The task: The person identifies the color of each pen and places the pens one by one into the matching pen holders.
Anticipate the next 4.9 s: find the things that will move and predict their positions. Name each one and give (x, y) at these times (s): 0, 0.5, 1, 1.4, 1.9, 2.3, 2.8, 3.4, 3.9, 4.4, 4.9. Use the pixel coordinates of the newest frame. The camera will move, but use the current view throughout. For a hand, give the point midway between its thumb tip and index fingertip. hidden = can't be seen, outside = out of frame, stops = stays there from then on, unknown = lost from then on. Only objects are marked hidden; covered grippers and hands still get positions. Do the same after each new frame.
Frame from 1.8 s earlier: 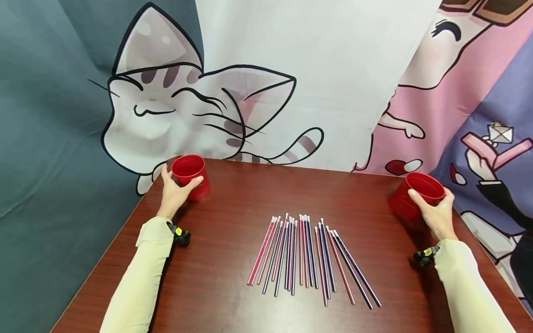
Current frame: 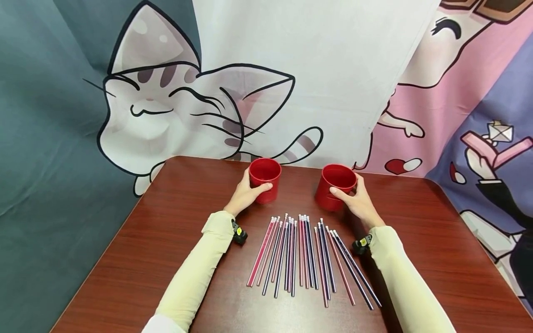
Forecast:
red pen holder: (265, 180) (270, 181) (276, 184) stops
red pen holder: (336, 188) (329, 188) (325, 189) stops
dark blue pencil: (358, 268) (358, 268) (358, 268) (358, 268) (358, 268) (358, 268) (355, 267) (356, 266) (343, 241) (340, 208) (313, 176)
left hand: (261, 174) (266, 175) (271, 177) (272, 177) (270, 176) stops
right hand: (342, 181) (335, 182) (330, 182) (333, 182) (350, 191) (348, 233) (349, 250) (351, 253) (341, 230) (341, 198) (318, 166)

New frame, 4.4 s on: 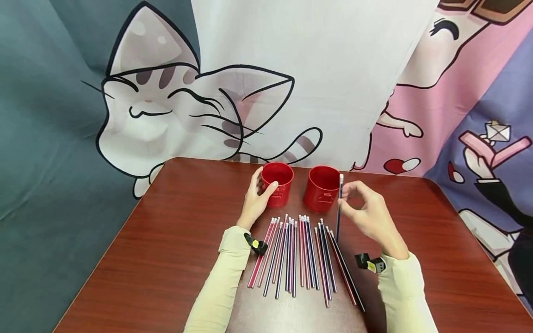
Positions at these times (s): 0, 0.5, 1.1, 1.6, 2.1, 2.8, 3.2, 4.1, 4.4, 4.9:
dark blue pencil: (340, 208) (313, 176) (293, 151) (285, 166) (281, 177) (280, 178) (278, 170) stops
right hand: (341, 198) (318, 167) (299, 142) (287, 157) (281, 173) (281, 177) (297, 189) (338, 245) stops

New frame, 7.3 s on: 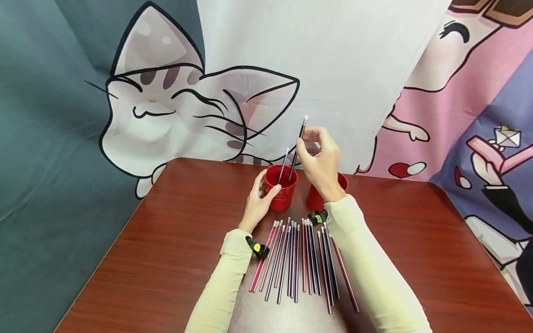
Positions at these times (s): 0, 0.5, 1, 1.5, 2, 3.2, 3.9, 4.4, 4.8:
dark blue pencil: (297, 149) (289, 167) (285, 179) (284, 181) (288, 173) stops
left hand: (272, 178) (272, 178) (271, 179) (272, 179) (271, 179) (272, 179) (272, 178) (274, 183) (319, 237)
right hand: (301, 137) (291, 156) (285, 175) (284, 179) (316, 175) (336, 185) stops

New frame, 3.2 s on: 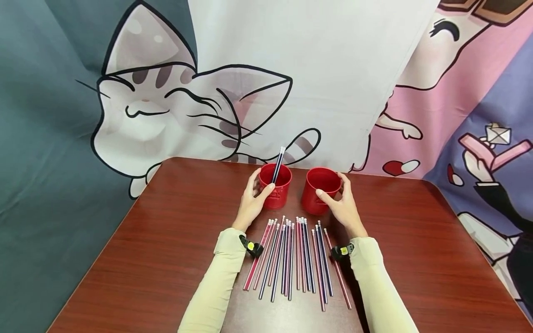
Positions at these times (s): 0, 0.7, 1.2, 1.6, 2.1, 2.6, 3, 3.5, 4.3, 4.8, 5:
red pencil: (337, 268) (337, 268) (337, 268) (337, 268) (337, 268) (339, 274) (330, 272) (321, 255) (313, 166) (321, 155) (321, 157)
left hand: (266, 178) (265, 177) (268, 181) (312, 236) (328, 240) (329, 244) (329, 246) (319, 215) (318, 147) (326, 138) (327, 141)

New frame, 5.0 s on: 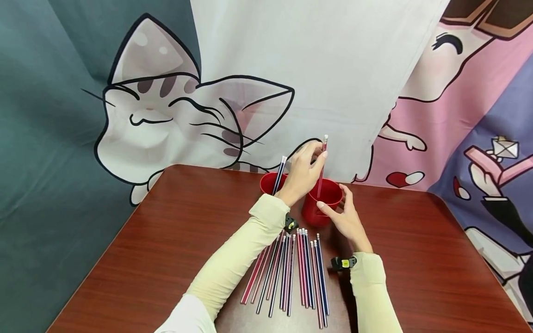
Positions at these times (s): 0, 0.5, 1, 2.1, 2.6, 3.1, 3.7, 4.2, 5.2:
red pencil: (321, 167) (321, 179) (319, 183) stops
left hand: (327, 151) (329, 165) (325, 174) (317, 185) (299, 181) (271, 179) (270, 185) stops
right hand: (331, 195) (332, 195) (331, 195) (331, 195) (331, 196) (330, 197) (331, 197) (334, 194) (326, 244)

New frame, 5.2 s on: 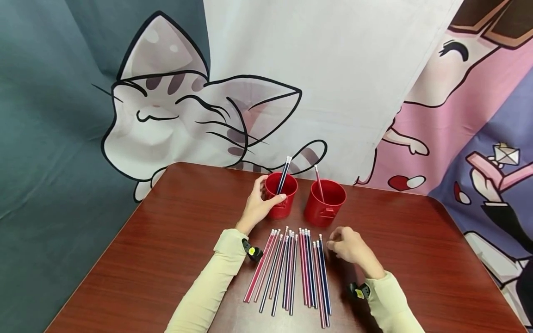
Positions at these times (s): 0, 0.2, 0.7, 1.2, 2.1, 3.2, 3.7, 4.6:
dark blue pencil: (326, 275) (326, 275) (327, 275) (327, 275) (326, 233) (299, 174) (298, 161) (287, 180)
right hand: (329, 245) (325, 250) (325, 254) (323, 252) (331, 216) (305, 157) (305, 143) (290, 171)

